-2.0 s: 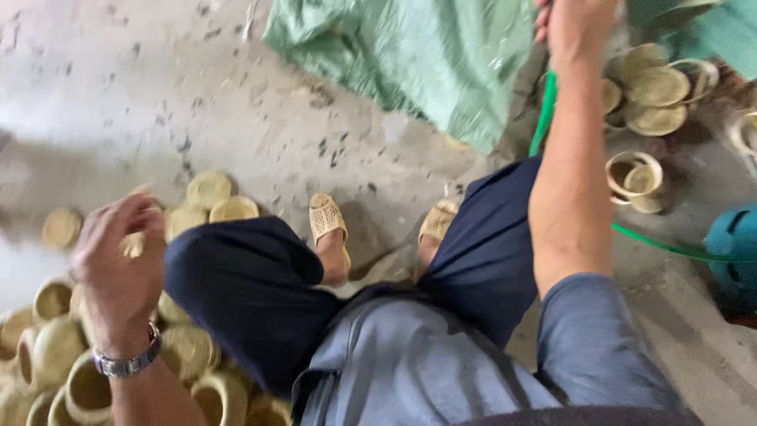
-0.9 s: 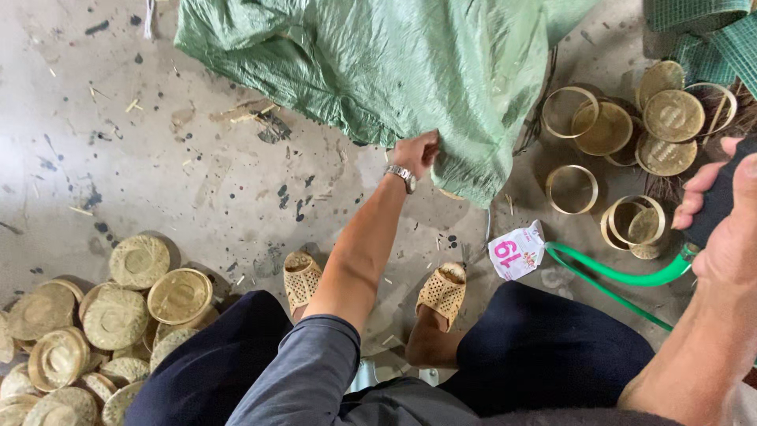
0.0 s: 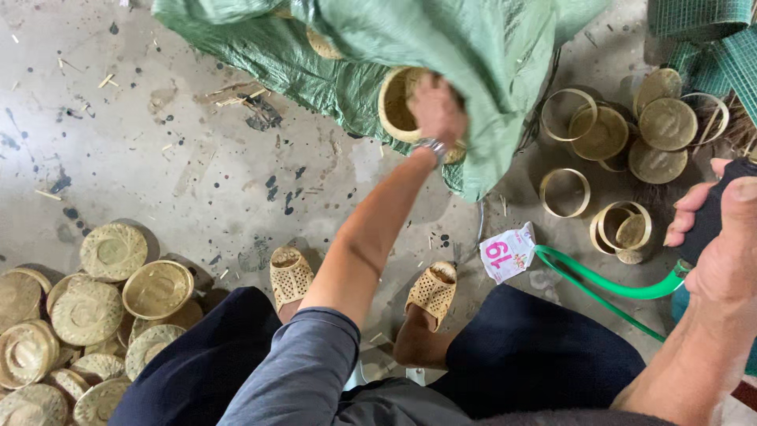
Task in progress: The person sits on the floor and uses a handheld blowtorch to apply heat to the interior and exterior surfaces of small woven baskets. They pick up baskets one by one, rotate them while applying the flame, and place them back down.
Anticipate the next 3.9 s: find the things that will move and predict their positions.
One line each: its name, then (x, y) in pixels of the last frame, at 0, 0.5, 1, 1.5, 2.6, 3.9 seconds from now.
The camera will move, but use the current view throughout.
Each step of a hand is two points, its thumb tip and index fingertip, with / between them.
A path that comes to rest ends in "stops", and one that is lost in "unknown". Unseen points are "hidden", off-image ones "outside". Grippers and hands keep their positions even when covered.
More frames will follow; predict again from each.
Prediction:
blowtorch with green hose: (727, 195) (751, 161) (737, 155) (741, 145) (661, 164) (559, 189)
green plastic sack: (384, 47) (381, 62) (381, 62) (368, 45) (418, 147) (418, 147)
small round woven basket: (410, 104) (394, 129) (328, 200) stops
round woven lid: hidden hidden hidden hidden (375, 214) (376, 239)
round woven lid: hidden hidden hidden hidden (389, 221) (474, 219)
left hand: (452, 107)/(447, 80) (406, 159)/(408, 140) (415, 148)/(411, 140) (452, 149)/(441, 119) (383, 225)/(365, 219) (321, 233)/(310, 236)
right hand: (743, 186)/(717, 172) (735, 187)/(716, 178) (720, 183)/(707, 179) (723, 165)/(705, 166) (655, 172)/(641, 197) (543, 201)/(549, 196)

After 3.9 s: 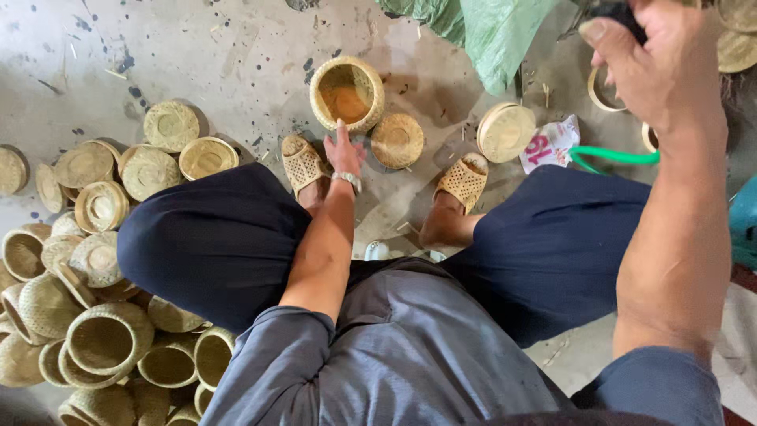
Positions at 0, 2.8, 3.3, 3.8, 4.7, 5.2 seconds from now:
blowtorch with green hose: (613, 14) (348, 104) (385, 67) (402, 64) (514, 24) (458, 55)
small round woven basket: (347, 95) (347, 95) (347, 95) (347, 95) (351, 86) (324, 54)
right hand: (592, 26)/(599, 32) (363, 117)/(386, 99) (397, 84)/(422, 63) (425, 72)/(459, 67) (533, 59)/(555, 73) (487, 73)/(507, 90)

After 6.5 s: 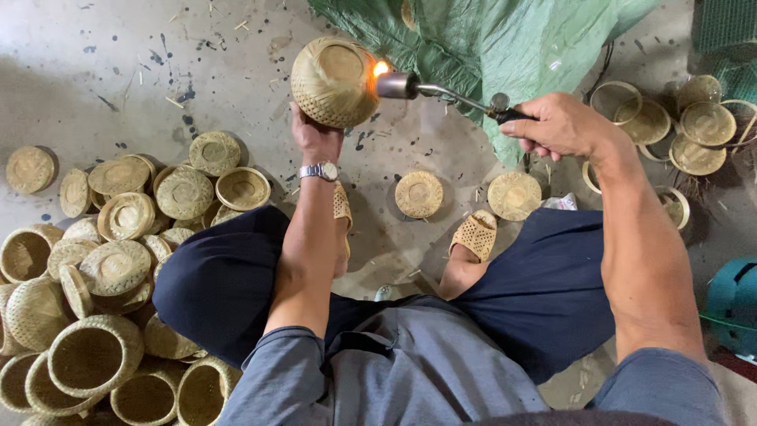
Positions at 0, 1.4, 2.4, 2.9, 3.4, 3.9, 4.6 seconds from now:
blowtorch with green hose: (483, 108) (484, 105) hidden hidden (499, 78) (562, 83) (524, 102)
small round woven basket: (335, 82) (356, 114) (165, 174) outside hidden hidden hidden
round woven lid: (419, 194) (419, 194) (419, 194) (419, 194) (419, 194) (419, 194) (421, 159)
left hand: (292, 102)/(312, 83) (328, 108)/(339, 104) (192, 173)/(184, 173) (85, 362)/(4, 389) (360, 172)/(355, 147) (408, 204)/(396, 200) (404, 165)/(405, 159)

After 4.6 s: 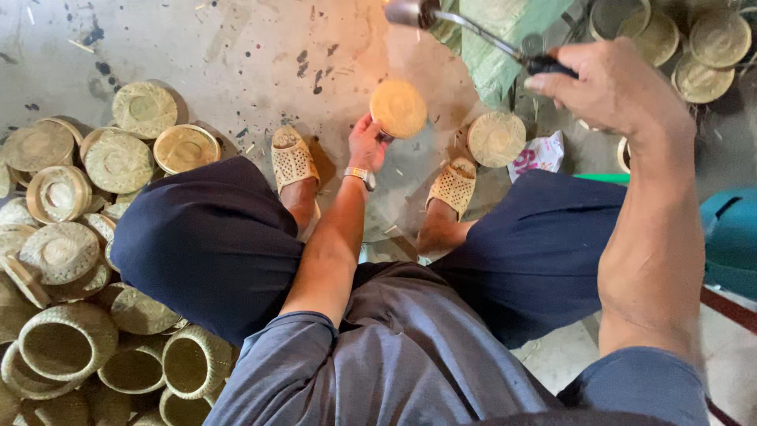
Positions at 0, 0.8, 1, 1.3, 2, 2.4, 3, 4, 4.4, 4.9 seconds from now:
blowtorch with green hose: (516, 54) (478, 85) (465, 92) (484, 78) (486, 84) (474, 70) (458, 24) (459, 79) (460, 51) outside
round woven lid: (397, 108) (348, 73) (352, 74) (355, 72) (339, 72) (368, 86) (456, 105) (326, 57) (257, 73) (118, 135)
left hand: (378, 118)/(379, 109) (319, 88)/(324, 72) (323, 91)/(327, 73) (335, 89)/(337, 76) (353, 108)/(358, 95) (379, 126)/(385, 109) (463, 136)/(460, 106) (317, 86)/(316, 83) (263, 102)/(265, 100) (377, 117)/(371, 111)
right hand: (534, 85)/(549, 77) (504, 109)/(524, 93) (499, 111)/(502, 96) (511, 104)/(519, 84) (515, 104)/(535, 101) (496, 98)/(513, 87) (470, 76)/(492, 55) (479, 105)/(501, 98) (491, 83)/(516, 81) (579, 31)/(583, 45)

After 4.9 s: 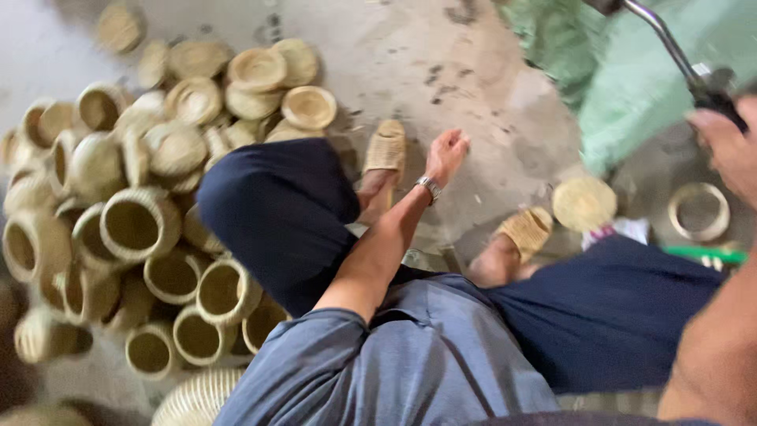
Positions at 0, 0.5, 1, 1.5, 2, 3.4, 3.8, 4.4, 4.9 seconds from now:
blowtorch with green hose: (692, 77) outside outside outside (712, 91) (552, 41) (546, 51) (543, 85) (525, 108)
round woven lid: hidden hidden hidden (498, 149) (450, 127) (527, 105) (513, 105) (421, 73) (421, 72)
round woven lid: (584, 204) (584, 204) (567, 186) (547, 158) (483, 127) (558, 117) (556, 124) (604, 131) (604, 131)
left hand: (465, 133)/(460, 126) (508, 185)/(502, 178) (515, 186)/(505, 175) (488, 154)/(480, 146) (454, 157)/(442, 118) (509, 127)/(512, 113) (492, 127)/(495, 117) (392, 94)/(397, 87) (395, 89)/(398, 80)
right hand: (699, 113)/(697, 128) (742, 113)/outside outside outside (689, 110)/(726, 89) (535, 91)/(565, 84) (543, 93)/(570, 85) (564, 120)/(573, 113) (544, 137)/(556, 131)

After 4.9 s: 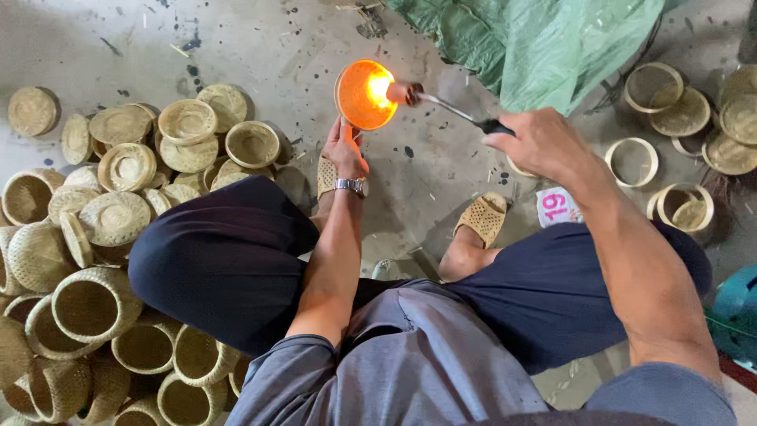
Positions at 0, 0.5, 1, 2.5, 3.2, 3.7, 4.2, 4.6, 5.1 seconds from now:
blowtorch with green hose: (466, 117) (434, 112) (443, 105) (478, 107) (470, 116) (499, 100) (493, 76) (567, 30) (670, 53)
round woven lid: (365, 95) (400, 109) (400, 109) (390, 115) (384, 89) (383, 89) (257, 87) hidden hidden
left hand: (344, 115)/(345, 105) (351, 142)/(346, 143) (360, 148)/(355, 141) (370, 116)/(374, 119) (360, 106)/(366, 102) (357, 104)/(362, 102) (271, 109)/(274, 103) (378, 114)/(376, 108) (462, 172)/(463, 157)
right hand: (488, 142)/(498, 133) (452, 132)/(465, 125) (459, 127)/(477, 126) (503, 126)/(508, 120) (499, 134)/(502, 129) (515, 118)/(531, 120) (524, 103)/(534, 112) (556, 84)/(560, 95) (653, 71)/(684, 63)

